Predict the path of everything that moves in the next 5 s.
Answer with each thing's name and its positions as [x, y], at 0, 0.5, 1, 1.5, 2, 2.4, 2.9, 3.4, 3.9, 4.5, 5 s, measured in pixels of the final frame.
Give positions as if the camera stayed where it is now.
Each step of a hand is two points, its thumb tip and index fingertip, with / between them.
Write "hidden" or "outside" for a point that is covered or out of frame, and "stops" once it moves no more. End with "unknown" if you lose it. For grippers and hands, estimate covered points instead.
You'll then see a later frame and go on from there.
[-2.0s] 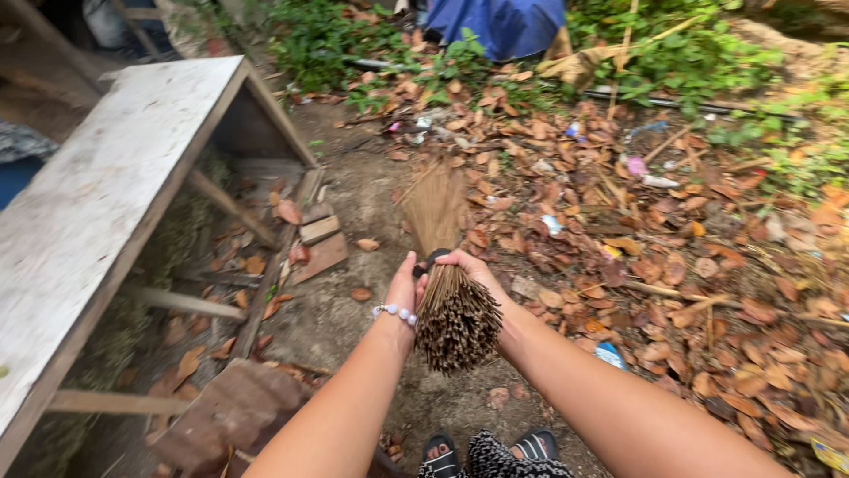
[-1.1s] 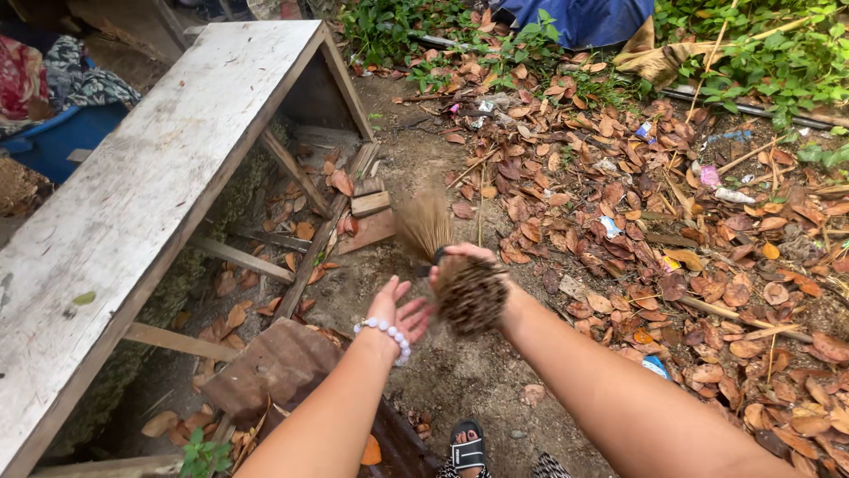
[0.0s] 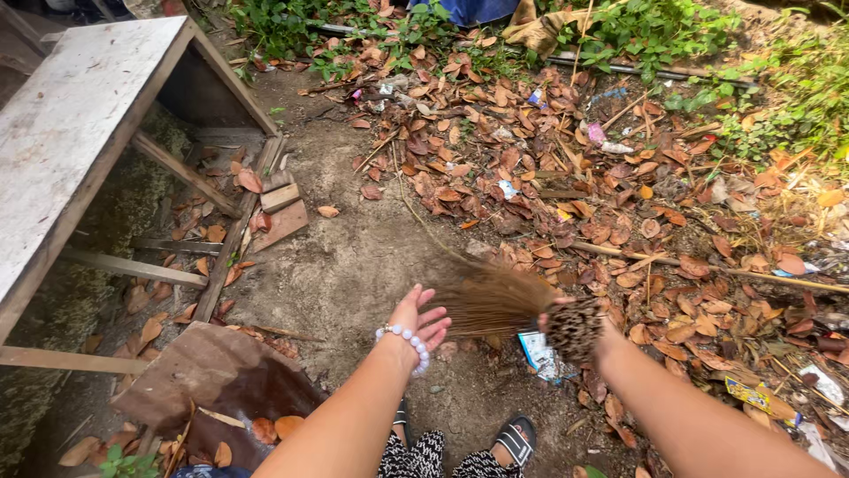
stick broom: [544, 316] [552, 283] [653, 307] [591, 292] [664, 292] [619, 287] [648, 295] [609, 334] [587, 292] [507, 219] [333, 239]
large blue and white wrapper: [539, 355] [593, 341] stops
left hand: [417, 288]/[432, 292] [483, 288]/[494, 295] [492, 296]/[506, 302] [484, 288]/[495, 296] [492, 287]/[509, 292] [506, 291]/[516, 300] [492, 297]/[505, 304] [479, 283]/[496, 289] [472, 273]/[488, 278] [441, 233]/[462, 247] [333, 208]/[352, 216]
right hand: [568, 303]/[560, 307] [548, 274]/[538, 284] [647, 309]/[639, 314] [607, 267]/[584, 294] [654, 277]/[642, 287] [635, 269]/[612, 293] [647, 281]/[641, 294] [612, 306]/[601, 322] [592, 273]/[583, 284] [504, 198]/[498, 209] [334, 221]/[332, 231]

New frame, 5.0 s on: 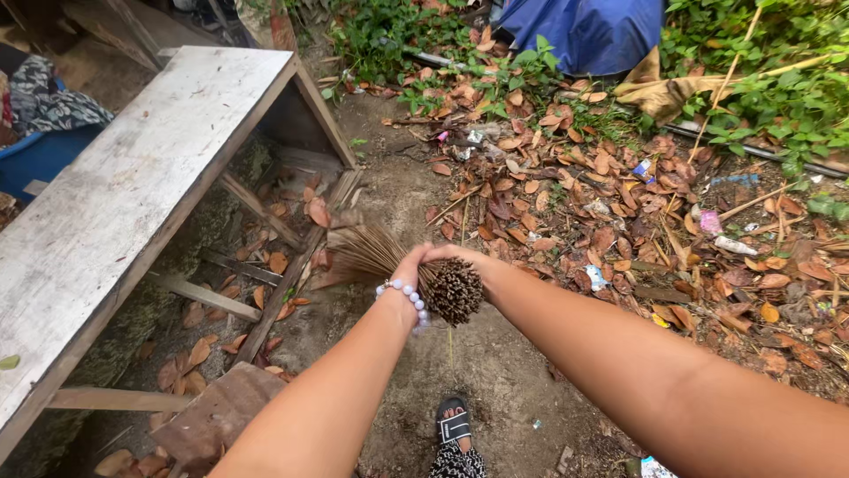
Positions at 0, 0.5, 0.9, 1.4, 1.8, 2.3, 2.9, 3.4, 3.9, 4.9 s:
stick broom: [418, 272] [385, 264] [391, 297] [394, 276] [433, 268] [507, 290] [553, 316] [617, 252] [661, 289] [665, 267]
left hand: [426, 242]/[442, 254] [368, 258]/[390, 276] [393, 293]/[398, 304] [397, 271]/[414, 280] [422, 269]/[432, 280] [511, 289]/[509, 298] [570, 304]/[578, 320] [621, 240]/[631, 265] [669, 276]/[670, 296] [666, 254]/[681, 279]
right hand: [423, 254]/[419, 264] [369, 268]/[377, 253] [385, 301]/[383, 311] [389, 276]/[388, 278] [415, 281]/[433, 264] [497, 287]/[485, 290] [559, 312]/[549, 319] [598, 251]/[609, 256] [643, 272]/[614, 270] [636, 266]/[633, 271]

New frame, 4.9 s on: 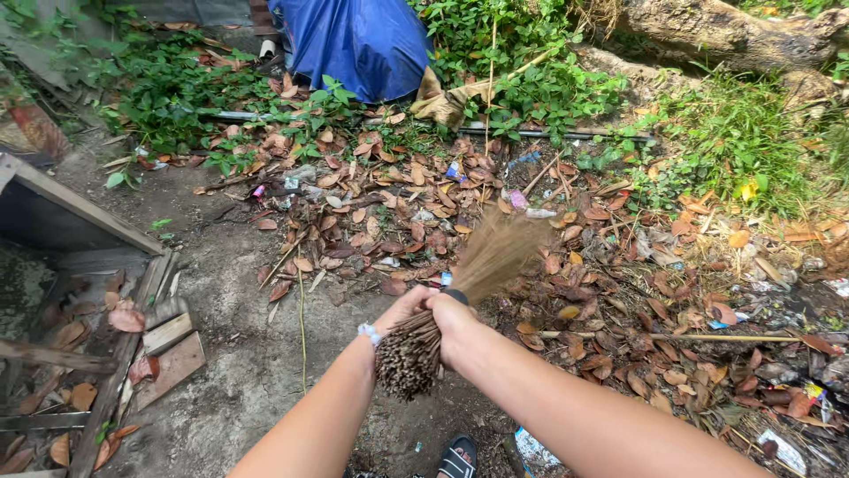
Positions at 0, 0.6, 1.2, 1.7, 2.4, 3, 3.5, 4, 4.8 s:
stick broom: [451, 297] [433, 321] [354, 307] [280, 291] [232, 281] [292, 280] [388, 287] [428, 259] [418, 228]
small light blue and white packet: [446, 278] [446, 278] [446, 294] [441, 295] [430, 297] [430, 297] [430, 297] hidden hidden
left hand: [437, 292]/[457, 310] [426, 294]/[437, 310] [362, 292]/[373, 305] [291, 266]/[305, 280] [227, 283]/[248, 295] [297, 260]/[294, 280] [391, 277]/[401, 288] [456, 244]/[449, 260] [430, 205]/[428, 230]
right hand: [436, 299]/[437, 303] [410, 302]/[398, 306] [342, 306]/[342, 310] [287, 280]/[274, 294] [224, 288]/[237, 286] [315, 278]/[307, 294] [374, 284]/[369, 291] [455, 259]/[444, 265] [428, 223]/[427, 225]

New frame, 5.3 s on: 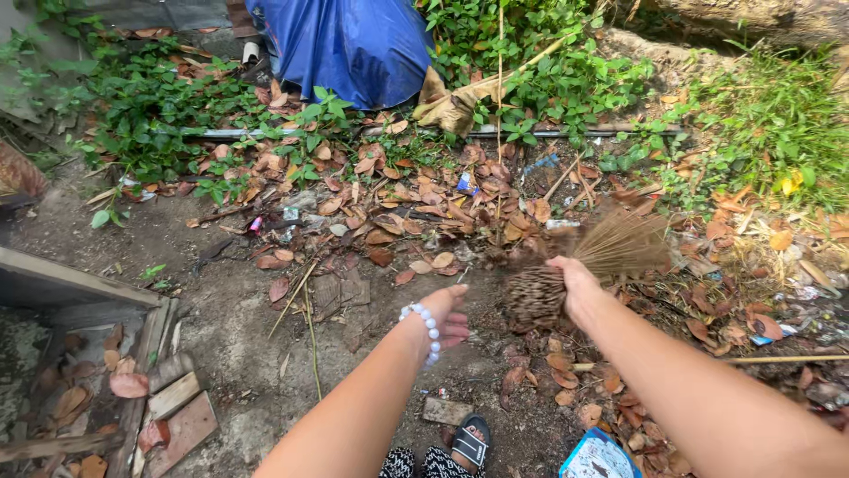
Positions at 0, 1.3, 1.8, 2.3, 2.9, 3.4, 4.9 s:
stick broom: [568, 272] [539, 290] [498, 267] [308, 290] [271, 286] [287, 325] [355, 282]
red and white wrapper: hidden [562, 228] [553, 253] stops
left hand: [465, 287]/[463, 301] [476, 282]/[483, 291] [420, 298]/[431, 306] [290, 262]/[315, 272] [258, 279]/[270, 292] [291, 297]/[299, 307] [369, 256]/[387, 271]
right hand: [547, 259]/[545, 267] [541, 270]/[532, 287] [481, 248]/[474, 255] [311, 276]/[304, 294] [251, 287]/[238, 288] [264, 315]/[256, 323] [368, 256]/[353, 268]

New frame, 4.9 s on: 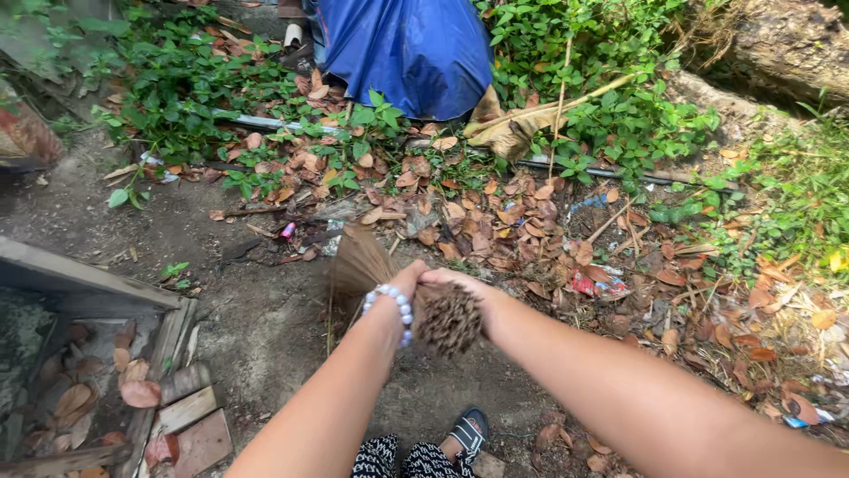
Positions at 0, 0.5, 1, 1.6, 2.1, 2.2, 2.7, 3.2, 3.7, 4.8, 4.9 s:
stick broom: [409, 292] [416, 297] [473, 302] [415, 300] [467, 307] [519, 306] [477, 274] [460, 258] [343, 271] [277, 239] [269, 227]
pink printed wrapper: hidden hidden hidden hidden hidden hidden hidden hidden hidden [286, 233] [307, 211]
left hand: [425, 267]/[441, 285] [412, 296]/[420, 306] [475, 292]/[487, 310] [415, 288]/[425, 298] [442, 294]/[439, 325] [452, 291]/[443, 310] [456, 271]/[466, 287] [450, 284]/[458, 294] [332, 242]/[352, 260] [273, 236]/[283, 256] [257, 225]/[272, 248]
right hand: [429, 270]/[411, 279] [406, 304]/[399, 302] [466, 298]/[457, 298] [396, 296]/[390, 301] [477, 294]/[472, 305] [535, 283]/[526, 290] [494, 255]/[483, 266] [481, 233]/[470, 235] [342, 264]/[322, 287] [245, 234]/[270, 248] [238, 228]/[282, 237]

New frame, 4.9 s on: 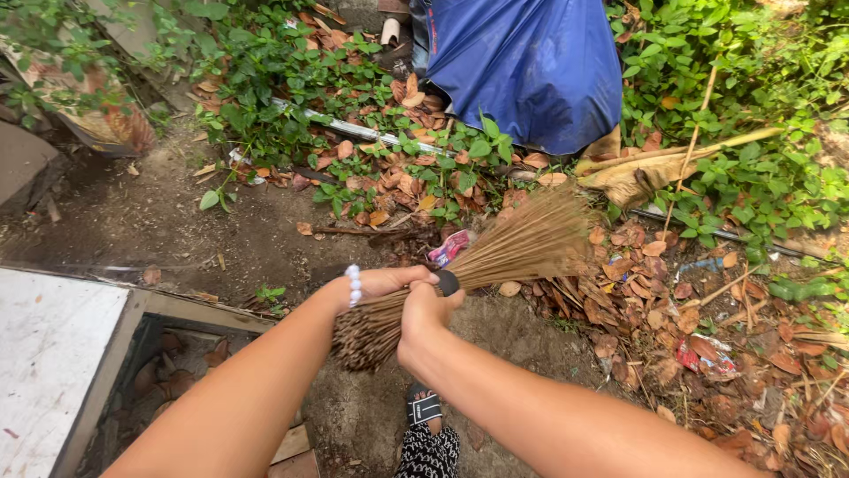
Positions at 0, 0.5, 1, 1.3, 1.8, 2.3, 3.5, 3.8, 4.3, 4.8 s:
stick broom: [444, 281] [395, 283] [355, 292] [420, 308] [414, 283] [475, 257] [506, 289] [508, 248] [580, 294] [575, 280]
pink printed wrapper: [451, 247] [595, 229] stops
left hand: [434, 280]/[441, 303] [404, 265]/[408, 279] [348, 285]/[375, 299] [423, 294]/[434, 313] [428, 275]/[439, 285] [464, 251]/[472, 268] [494, 286]/[501, 299] [507, 233]/[519, 259] [563, 275]/[566, 292] [614, 257]/[580, 271]
right hand: [419, 285]/[453, 291] [383, 279]/[374, 290] [338, 293]/[329, 305] [413, 301]/[418, 306] [409, 281]/[401, 290] [463, 262]/[480, 263] [491, 285]/[489, 292] [490, 245]/[485, 243] [561, 281]/[553, 283] [595, 270]/[576, 264]

